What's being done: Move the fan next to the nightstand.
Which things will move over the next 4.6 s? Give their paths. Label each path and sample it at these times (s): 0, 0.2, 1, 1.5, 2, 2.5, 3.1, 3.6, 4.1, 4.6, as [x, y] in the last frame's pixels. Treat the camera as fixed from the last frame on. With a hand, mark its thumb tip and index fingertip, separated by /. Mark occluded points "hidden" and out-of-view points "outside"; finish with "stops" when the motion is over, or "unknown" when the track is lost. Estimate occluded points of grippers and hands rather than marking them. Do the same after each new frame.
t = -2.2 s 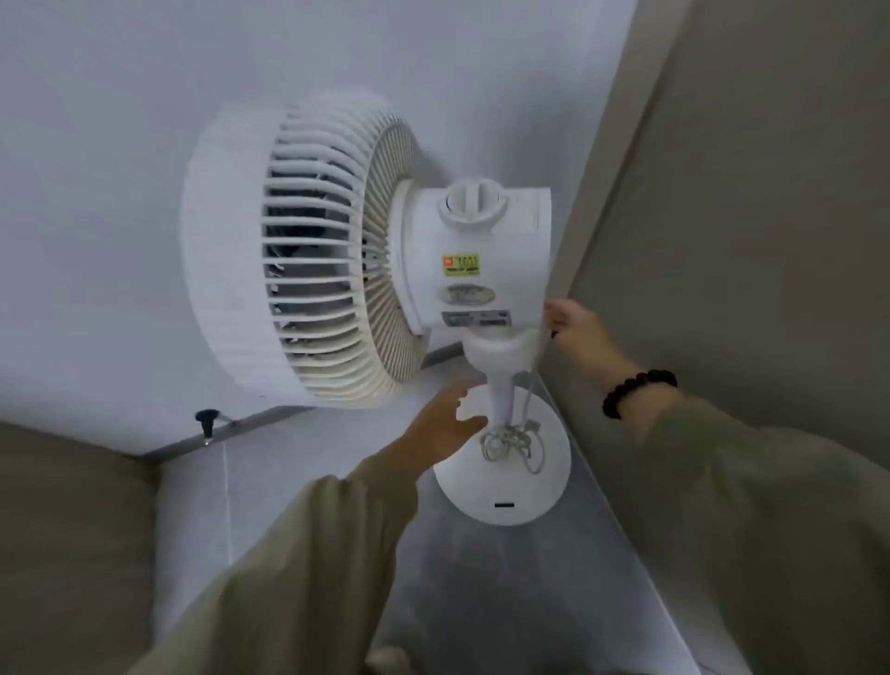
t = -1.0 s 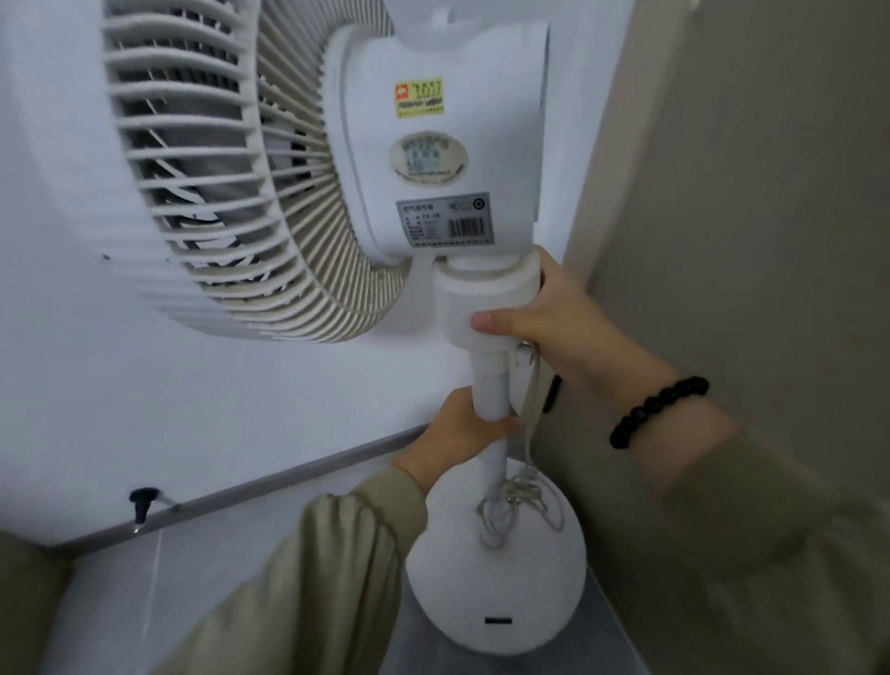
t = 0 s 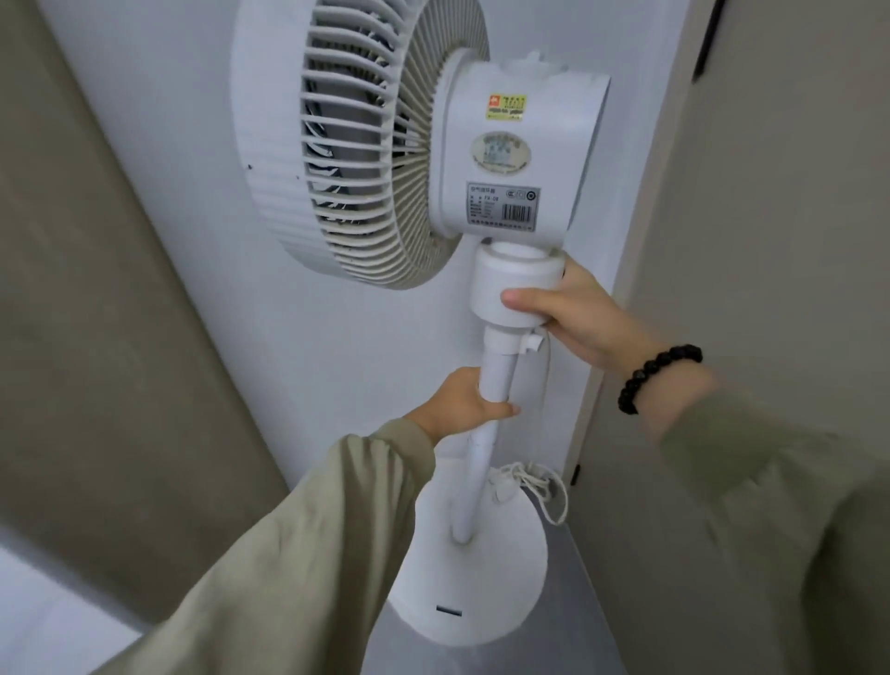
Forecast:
white pedestal fan: [473, 230] [392, 227] outside hidden hidden hidden hidden hidden hidden outside
white fan power cord: [528, 484] [458, 627] outside hidden hidden hidden hidden hidden hidden outside
left hand: [518, 410]/[503, 406] [454, 467]/[434, 458] outside unknown
right hand: [501, 302]/[502, 260] [387, 355]/[413, 276] unknown

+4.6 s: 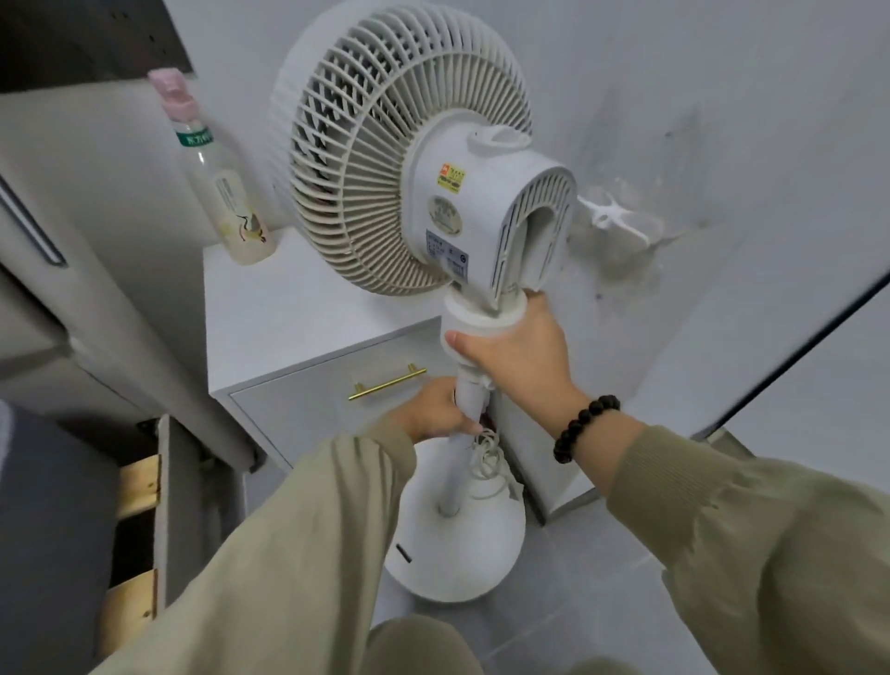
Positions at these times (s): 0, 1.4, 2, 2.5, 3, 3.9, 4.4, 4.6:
white pedestal fan: [445, 257] [403, 283] [411, 293] [390, 317] [384, 318] [375, 344] [371, 338] [371, 338]
left hand: [479, 433]/[483, 407] [296, 227]/[297, 260] [266, 119]/[232, 98] [188, 130]/[246, 176] [179, 157]/[203, 202] [125, 185]/[102, 106] [478, 361]/[481, 342] [475, 422]/[480, 419]
right hand: [449, 333]/[503, 292] [414, 233]/[497, 201] [432, 277]/[469, 217] [422, 299]/[440, 228] [445, 245]/[422, 267] [433, 260]/[441, 275] [536, 342]/[548, 352] [553, 388]/[552, 398]

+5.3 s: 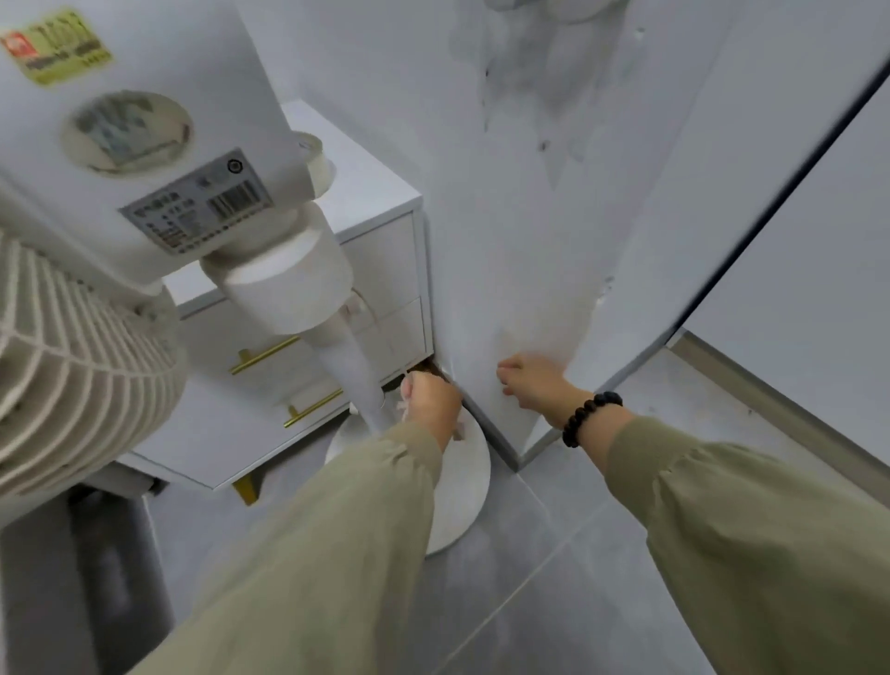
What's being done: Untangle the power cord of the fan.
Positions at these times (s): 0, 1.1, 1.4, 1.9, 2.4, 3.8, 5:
white fan power cord: [406, 401] [630, 491] [718, 534] [666, 455] [567, 427] [595, 382] [597, 399]
left hand: [434, 417]/[427, 418] [616, 423]/[590, 427] [645, 420]/[620, 429] [642, 423]/[614, 413] [563, 355]/[556, 384] [573, 338]/[559, 346] [579, 376]/[574, 373]
right hand: [505, 371]/[507, 381] [635, 462]/[675, 442] [721, 465]/[718, 451] [676, 393]/[670, 392] [666, 386]/[648, 375] [663, 391]/[630, 392] [651, 383]/[643, 396]

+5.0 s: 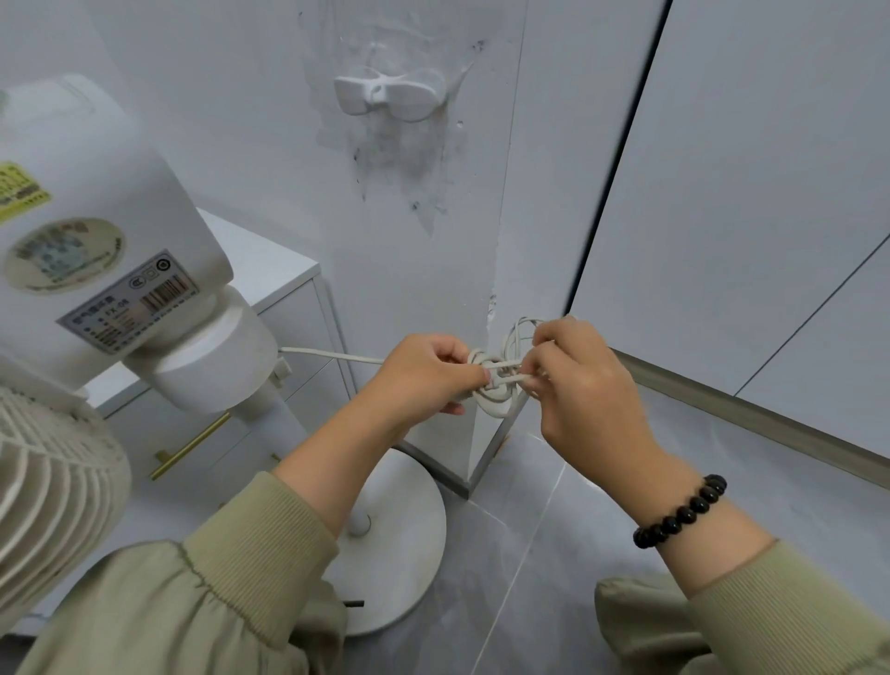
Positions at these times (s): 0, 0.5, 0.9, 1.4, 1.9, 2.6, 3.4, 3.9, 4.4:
white fan power cord: [501, 373] [509, 371] [516, 394] [506, 384] [522, 397] [523, 398] [505, 372] [524, 372] [522, 378]
left hand: [490, 374]/[485, 373] [459, 347]/[466, 338] [493, 371]/[487, 378] [472, 330]/[481, 360] [504, 372]/[494, 375] [507, 375]/[504, 377] [435, 312]/[453, 322] [427, 293]/[458, 348] [494, 338]/[487, 385]
right hand: [540, 362]/[539, 375] [562, 340]/[556, 345] [545, 351]/[537, 355] [530, 388]/[520, 388] [518, 374]/[509, 379] [526, 384]/[522, 390] [543, 372]/[535, 376] [573, 354]/[551, 354] [588, 340]/[550, 343]

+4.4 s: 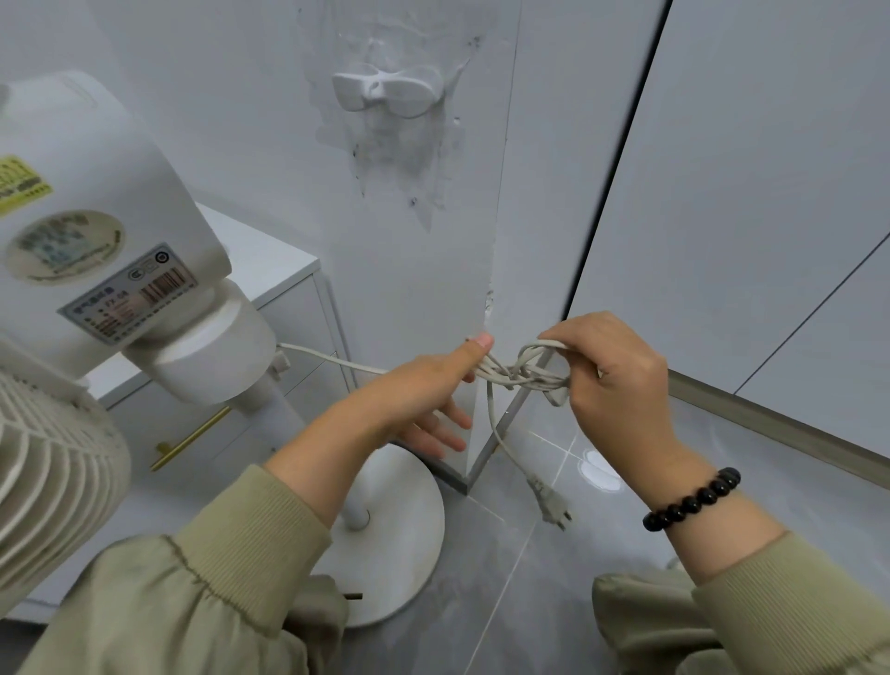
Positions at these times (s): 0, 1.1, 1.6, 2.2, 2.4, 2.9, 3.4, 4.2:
white fan power cord: [517, 373] [504, 364] [518, 358] [514, 370] [511, 362] [499, 368] [500, 365] [497, 338]
left hand: [490, 333]/[483, 380] [495, 342]/[499, 350] [477, 338]/[483, 352] [485, 336]/[495, 353] [480, 333]/[487, 345] [459, 340]/[475, 347] [443, 321]/[463, 332] [452, 295]/[462, 317]
right hand: [582, 336]/[545, 339] [511, 377]/[520, 379] [589, 328]/[580, 332] [546, 344]/[533, 361] [552, 340]/[541, 359] [546, 332]/[527, 327] [586, 313]/[573, 339] [514, 373]/[546, 365]

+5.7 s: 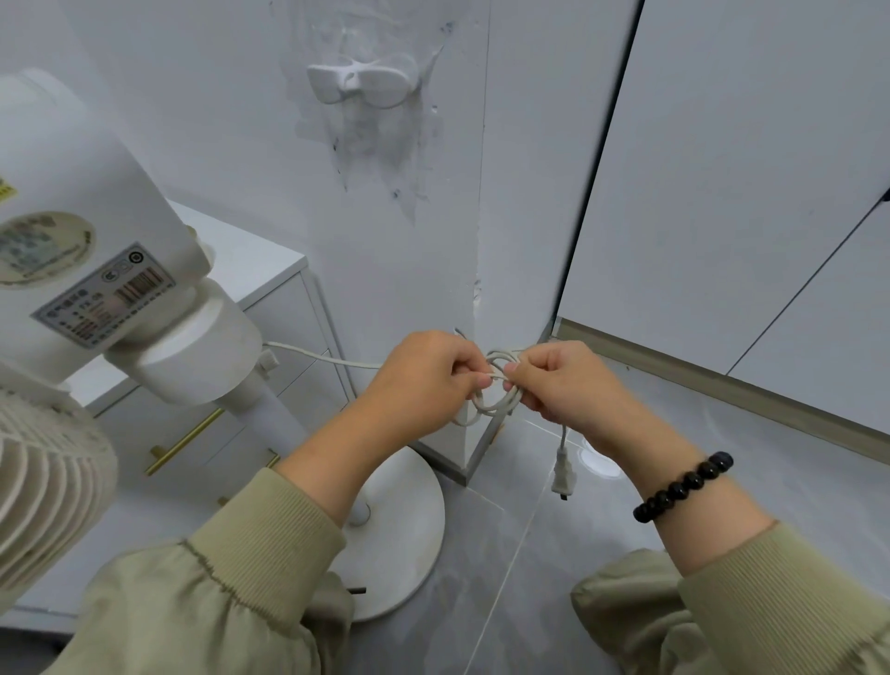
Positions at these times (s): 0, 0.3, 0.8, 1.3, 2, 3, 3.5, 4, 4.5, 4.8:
white fan power cord: [498, 383] [485, 354] [499, 357] [518, 337] [531, 364] [484, 358] [503, 364] [509, 353] [523, 349] [525, 347]
left hand: [492, 373]/[491, 385] [437, 314]/[450, 316] [440, 313]/[459, 327] [478, 381]/[499, 374] [509, 369]/[506, 370] [411, 292]/[408, 282] [363, 313]/[388, 253] [449, 296]/[469, 309] [424, 318]/[441, 303] [474, 361]/[475, 339]
right hand: [502, 362]/[506, 395] [526, 353]/[520, 372] [546, 346]/[528, 360] [568, 317]/[548, 333] [539, 335]/[545, 359] [529, 376]/[542, 393] [559, 336]/[557, 371] [565, 328]/[555, 354] [585, 309]/[564, 328] [590, 301]/[570, 319]

